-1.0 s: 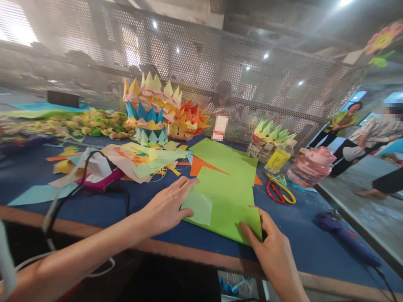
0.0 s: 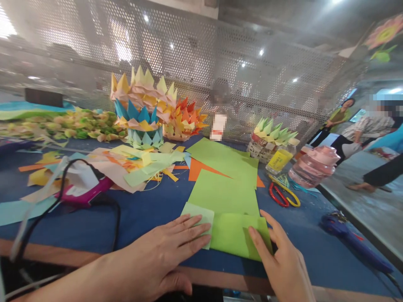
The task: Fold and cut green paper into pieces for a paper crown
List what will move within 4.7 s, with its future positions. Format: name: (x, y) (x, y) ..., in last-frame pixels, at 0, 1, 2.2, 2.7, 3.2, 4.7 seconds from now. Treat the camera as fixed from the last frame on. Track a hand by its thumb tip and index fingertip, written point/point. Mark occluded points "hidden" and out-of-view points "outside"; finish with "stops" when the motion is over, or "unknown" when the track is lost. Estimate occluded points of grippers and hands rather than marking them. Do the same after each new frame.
left hand: (191, 283)/(215, 238) (191, 256)/(216, 231) unknown

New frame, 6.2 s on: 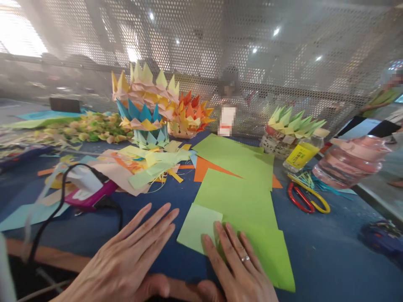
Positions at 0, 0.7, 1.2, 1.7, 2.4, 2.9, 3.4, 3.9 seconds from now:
small pale green paper square: (199, 229) (204, 229) (204, 230) (205, 233) (207, 229) (207, 227) (179, 217) (181, 216)
left hand: (164, 282)/(181, 229) (212, 284)/(224, 234) (206, 276)/(218, 235) (211, 292)/(224, 234) (192, 246)/(217, 223) (206, 235)/(212, 208) (168, 216)/(169, 201) (178, 228)/(190, 206)
right hand: (206, 277)/(205, 237) (229, 268)/(215, 238) unknown

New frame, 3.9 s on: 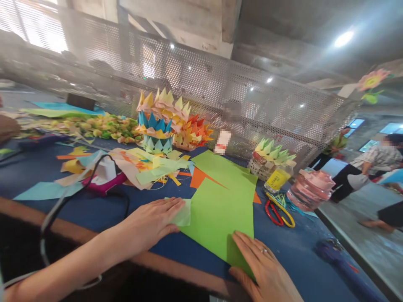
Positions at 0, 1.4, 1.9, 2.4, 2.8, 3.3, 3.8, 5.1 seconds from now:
bright green paper sheet: (219, 221) (211, 227) (208, 234) (211, 221) (208, 217) (208, 221) stops
small pale green paper square: (176, 211) (148, 192) stops
left hand: (173, 221)/(184, 205) (197, 261)/(218, 240) (180, 262)/(207, 250) (184, 206)/(183, 198) (186, 207)/(186, 189) (181, 212)/(184, 193) (182, 214)/(188, 201) (204, 300)/(221, 249)
right hand: (233, 266)/(233, 237) (247, 279)/(254, 256) (243, 288)/(231, 271) (243, 227)/(249, 246) (241, 224)/(242, 236) (241, 225)/(242, 235) (241, 230)/(240, 240) (244, 237)/(248, 229)

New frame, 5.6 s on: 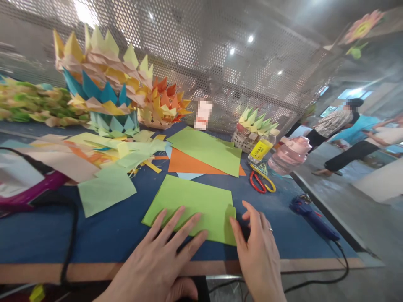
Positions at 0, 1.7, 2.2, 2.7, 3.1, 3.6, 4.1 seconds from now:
bright green paper sheet: (194, 210) (194, 209) (198, 206) (198, 210) (197, 210) (192, 209) (195, 235)
left hand: (194, 278)/(209, 234) (154, 263)/(163, 224) (170, 250)/(182, 220) (158, 251)/(160, 214) (138, 245)/(140, 214) (139, 218)/(114, 174) (144, 257)/(163, 253)

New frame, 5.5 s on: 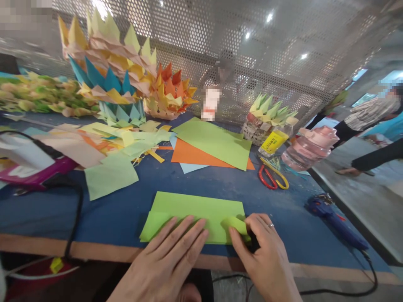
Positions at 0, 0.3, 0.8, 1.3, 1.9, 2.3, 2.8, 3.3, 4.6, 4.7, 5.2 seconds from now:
bright green paper sheet: (198, 216) (197, 216) (197, 216) (195, 217) (198, 218) (197, 219) (195, 229) (195, 231) (196, 150) stops
left hand: (197, 275)/(210, 235) (202, 284)/(212, 235) (200, 279)/(210, 237) (190, 268)/(208, 241) (160, 277)/(174, 236) (139, 272)/(151, 233) (169, 227)/(177, 187) (172, 212)/(171, 196) (200, 146)/(200, 146) (199, 144)/(201, 143) (191, 138)/(197, 132)
right hand: (234, 225)/(247, 242) (237, 226)/(249, 245) (237, 232)/(239, 211) (204, 257)/(201, 224) (219, 289)/(239, 237) (217, 278)/(239, 237) (237, 233)/(241, 205) (228, 221)/(234, 208) (213, 158)/(207, 161) (208, 162)/(206, 164) (208, 164)/(205, 164)

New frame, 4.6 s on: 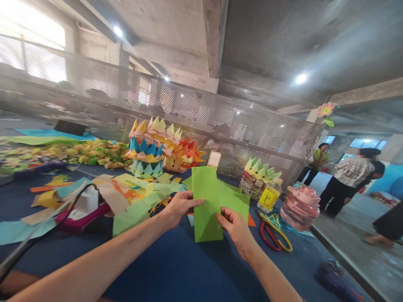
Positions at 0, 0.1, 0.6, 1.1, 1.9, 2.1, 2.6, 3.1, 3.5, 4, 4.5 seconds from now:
bright green paper sheet: (207, 204) (207, 205) (208, 206) (209, 206) (209, 257) stops
left hand: (207, 200)/(206, 199) (206, 198)/(207, 197) (203, 194)/(206, 190) (203, 193)/(205, 191) (216, 225)/(215, 221) (215, 226)/(212, 222) (215, 221)/(209, 221) (215, 225)/(210, 222) (214, 218)/(210, 219) (210, 213)/(203, 218) (213, 217)/(205, 220)
right hand: (216, 210)/(211, 213) (213, 214)/(210, 216) (212, 215)/(209, 216) (213, 216)/(209, 217) (213, 218)/(219, 215) (213, 218)/(220, 217) (219, 214)/(215, 213) (214, 220)/(210, 221) (229, 206)/(227, 217) (223, 208)/(227, 215) (211, 217)/(208, 219)

